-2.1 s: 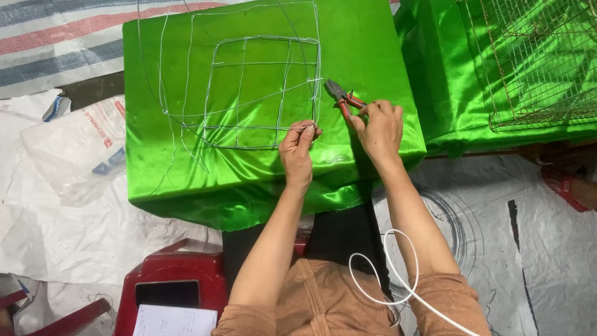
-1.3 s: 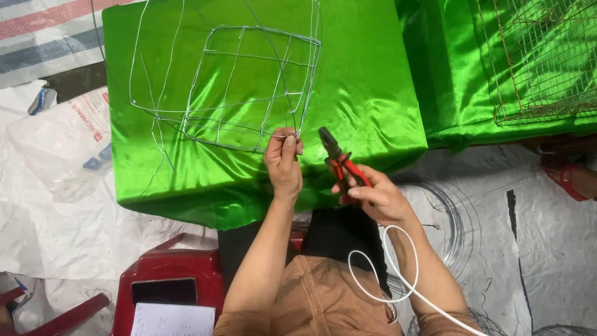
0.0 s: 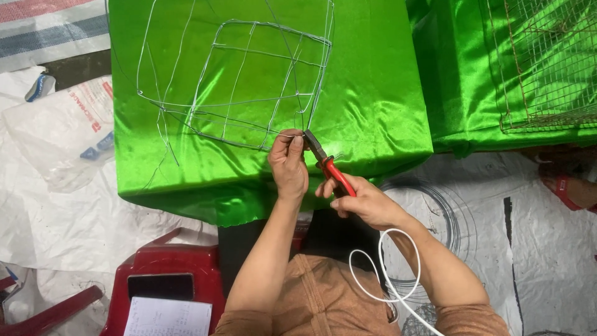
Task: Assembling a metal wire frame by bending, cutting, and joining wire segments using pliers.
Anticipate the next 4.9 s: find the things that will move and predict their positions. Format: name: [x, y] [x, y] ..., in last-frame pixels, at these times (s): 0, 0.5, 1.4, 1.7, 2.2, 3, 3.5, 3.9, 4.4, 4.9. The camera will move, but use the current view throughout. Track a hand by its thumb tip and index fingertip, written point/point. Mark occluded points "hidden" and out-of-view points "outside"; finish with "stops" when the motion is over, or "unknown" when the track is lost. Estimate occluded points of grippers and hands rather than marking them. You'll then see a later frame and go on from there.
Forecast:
silver wire cage frame: [244, 74] [247, 76] [229, 69] [230, 72] [236, 70] [237, 55] [246, 54] [244, 49] stops
red-handled pliers: [327, 165] [328, 165] [358, 110] [351, 104] stops
left hand: [299, 135]/[300, 131] [300, 135]/[301, 133] [242, 135]/[258, 129] [240, 145]/[245, 132] [253, 160]/[249, 146] [192, 99]/[189, 87] [168, 79]/[166, 68] [128, 46]/[126, 25] [126, 5]/outside outside
right hand: [329, 206]/[323, 195] [340, 206]/[331, 197] [352, 142]/[359, 132] [345, 134]/[358, 114] [346, 89]/[346, 73] [346, 33]/[343, 21] [333, 82]/[329, 68] [356, 99]/[358, 82] [363, 89]/[362, 76] [353, 93]/[348, 82]

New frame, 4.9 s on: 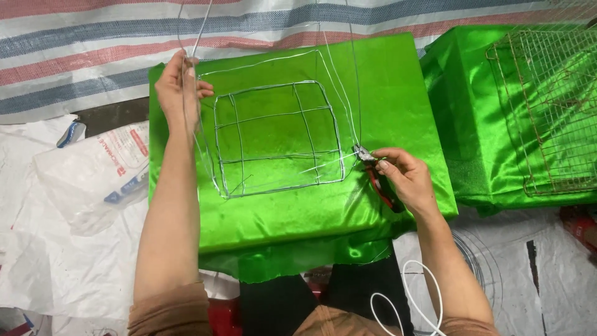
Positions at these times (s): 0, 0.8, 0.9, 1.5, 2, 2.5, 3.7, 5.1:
silver wire cage frame: [273, 119] [277, 123] [277, 124] [277, 124] [275, 126] [279, 129] [276, 138] [278, 148]
left hand: [191, 70]/[186, 51] [192, 70]/[191, 56] [194, 76]/[187, 54] [179, 67]/[182, 54] [173, 78]/[177, 65] [174, 83]/[180, 68] [164, 131]/[159, 117] [167, 131]/[162, 117]
right hand: [382, 164]/[377, 153] [382, 175]/[377, 164] [384, 176]/[379, 165] [391, 183]/[387, 171] [364, 147]/[359, 142] [374, 138]/[366, 134] [290, 215]/[283, 221] [294, 218]/[289, 223]

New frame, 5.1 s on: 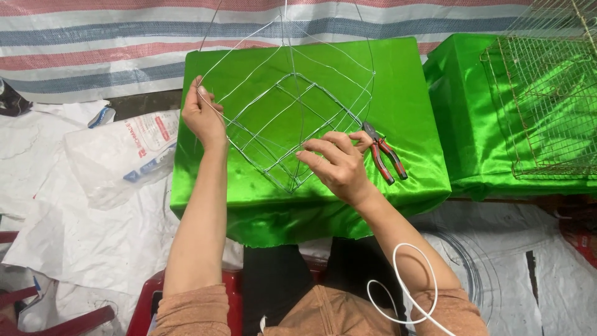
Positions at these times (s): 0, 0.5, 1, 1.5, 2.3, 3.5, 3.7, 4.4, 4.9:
left hand: [201, 91]/[198, 80] [200, 91]/[198, 76] [203, 104]/[204, 93] [213, 123]/[218, 115] [221, 130]/[226, 125] [241, 147]/[239, 153] [242, 145]/[241, 151] [239, 139]/[238, 128] [235, 132]/[236, 126]
right hand: [304, 151]/[299, 156] [305, 153]/[300, 157] [321, 149]/[314, 154] [350, 141]/[342, 147] [247, 140]/[229, 135] [268, 148]/[274, 150] [272, 143]/[276, 148] [372, 109]/[365, 106] [364, 120]/[363, 114]

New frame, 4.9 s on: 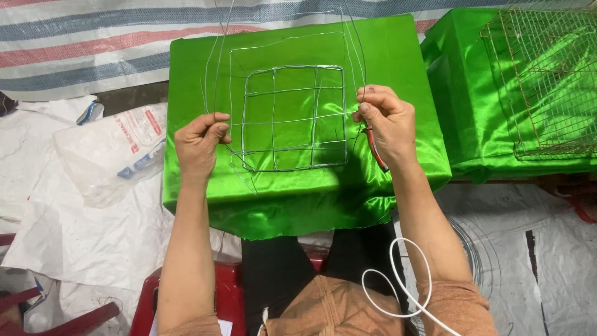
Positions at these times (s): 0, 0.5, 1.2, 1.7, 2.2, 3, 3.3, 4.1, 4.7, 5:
silver wire cage frame: [293, 98] [293, 97] [291, 99] [291, 99] [294, 99] [274, 81] [279, 75] [295, 81] stops
red-handled pliers: [373, 145] [373, 145] [373, 145] [373, 145] [373, 145] [373, 145] [373, 145] [378, 136] [384, 137] [432, 162]
left hand: [224, 124]/[225, 118] [227, 123]/[225, 114] [229, 127]/[202, 97] [230, 131]/[212, 108] [232, 129]/[219, 127] [243, 137]/[244, 138] [245, 140]/[247, 144] [239, 130]/[251, 140] [242, 125]/[250, 120] [240, 123]/[243, 115]
right hand: [361, 106]/[359, 99] [384, 108]/[384, 93] [355, 137]/[352, 133] [355, 138]/[353, 133] [367, 160]/[375, 139] [224, 107]/[200, 116] [234, 120]/[229, 128] [384, 163]/[399, 154] [394, 160]/[404, 163] [457, 191]/[445, 203]

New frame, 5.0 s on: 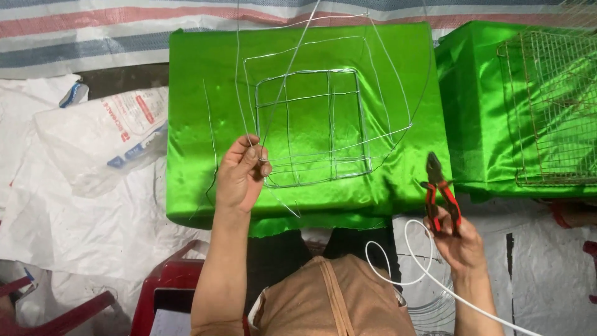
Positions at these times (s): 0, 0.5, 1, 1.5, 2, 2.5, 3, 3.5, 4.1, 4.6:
silver wire cage frame: [317, 107] [313, 103] [317, 97] [317, 94] [318, 94] [317, 95] [320, 93] [320, 94] [322, 89] [323, 104]
red-handled pliers: [439, 189] [341, 208] [290, 204] [281, 203] [276, 199] [272, 198] [274, 199] [272, 194] [301, 203] [417, 154]
left hand: [254, 148]/[257, 139] [252, 149]/[255, 140] [256, 153]/[255, 144] [250, 154]/[251, 145] [244, 153]/[248, 148] [238, 155]/[241, 150] [245, 155]/[245, 151] [245, 151]/[248, 147] [243, 144]/[242, 120] [250, 167]/[235, 141]
right hand: [463, 224]/[449, 232] [348, 243]/[323, 215] [325, 230]/[289, 215] [318, 226]/[283, 214] [312, 225]/[281, 212] [305, 226]/[288, 214] [300, 232]/[288, 215] [297, 231]/[286, 221] [324, 249]/[299, 234] [407, 178]/[411, 164]

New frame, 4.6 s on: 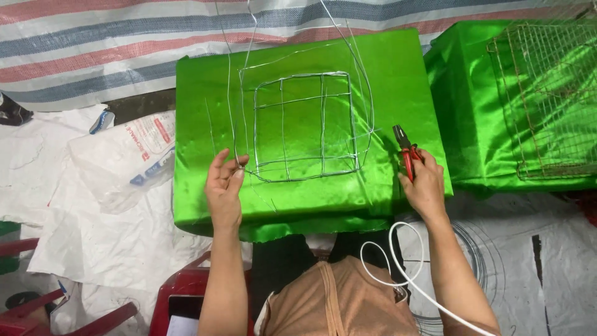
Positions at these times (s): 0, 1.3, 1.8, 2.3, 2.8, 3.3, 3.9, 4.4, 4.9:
silver wire cage frame: [302, 108] [301, 120] [301, 120] [301, 120] [301, 120] [301, 120] [301, 120] [301, 120] [280, 123]
red-handled pliers: [409, 152] [399, 159] stops
thin silver wire segment: hidden hidden hidden [416, 245] [345, 266] [340, 280] [329, 247] [399, 150] [436, 59]
left hand: [240, 171]/[226, 149] [204, 251]/[204, 246] [355, 250]/[350, 242] [339, 250]/[346, 250] [280, 270]/[275, 273] [308, 279]/[305, 274] [302, 242]/[299, 240] [357, 124]/[350, 95] [326, 117]/[337, 103]
right hand: [400, 176]/[404, 162] [421, 242]/[416, 236] [368, 248]/[371, 236] [495, 251]/[487, 246] [434, 281]/[409, 266] [374, 286]/[365, 290] [368, 263]/[350, 255] [442, 175]/[422, 162] [511, 138]/[489, 112]

